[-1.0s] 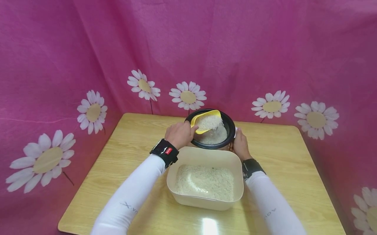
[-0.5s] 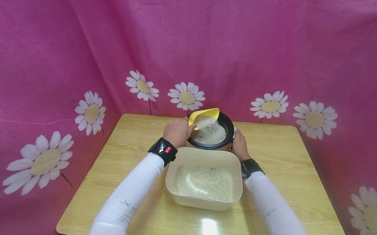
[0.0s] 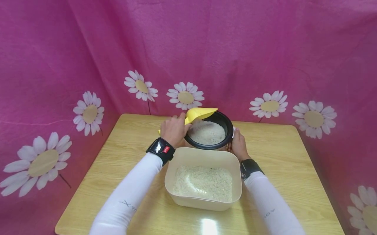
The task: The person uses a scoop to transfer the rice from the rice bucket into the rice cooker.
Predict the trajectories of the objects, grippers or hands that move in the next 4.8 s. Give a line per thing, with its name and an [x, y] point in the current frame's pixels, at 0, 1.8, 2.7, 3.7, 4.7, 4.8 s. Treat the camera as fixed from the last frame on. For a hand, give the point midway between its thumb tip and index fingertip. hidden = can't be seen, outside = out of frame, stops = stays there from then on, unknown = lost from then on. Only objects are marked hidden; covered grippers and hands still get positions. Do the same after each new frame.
yellow plastic scoop: [199, 114] [193, 170] [185, 172] [193, 174] [209, 178] [210, 179]
left hand: [190, 122] [179, 170] [178, 167] [185, 168] [202, 175] [204, 175]

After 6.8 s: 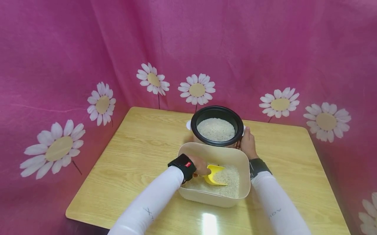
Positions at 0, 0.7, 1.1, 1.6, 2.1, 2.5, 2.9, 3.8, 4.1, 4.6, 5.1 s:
yellow plastic scoop: [214, 175] [217, 174] [218, 173] [219, 172] [219, 171] [220, 169] [221, 165] [217, 157] [216, 154] [213, 149] [209, 129]
left hand: [206, 170] [207, 168] [206, 168] [207, 167] [207, 166] [207, 165] [207, 160] [201, 155] [198, 154] [195, 151] [193, 137]

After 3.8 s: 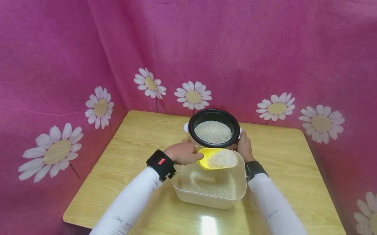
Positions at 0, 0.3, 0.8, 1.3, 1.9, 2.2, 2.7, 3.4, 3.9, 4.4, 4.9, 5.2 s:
yellow plastic scoop: [214, 159] [213, 156] [210, 151] [206, 131] [203, 120] [203, 118] [202, 115] [204, 111] [206, 111] [202, 111] [193, 107] [186, 109]
left hand: [198, 157] [196, 156] [193, 153] [191, 139] [193, 129] [193, 127] [193, 124] [195, 119] [197, 116] [194, 118] [184, 118] [177, 121]

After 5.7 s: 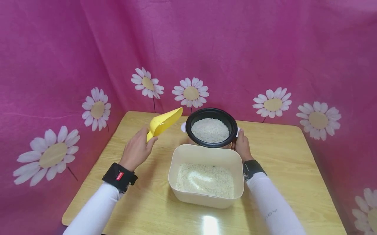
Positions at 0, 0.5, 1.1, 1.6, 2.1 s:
yellow plastic scoop: [163, 123] [148, 152] [149, 169] stops
left hand: [157, 137] [145, 163] [143, 175] [140, 182] [141, 182]

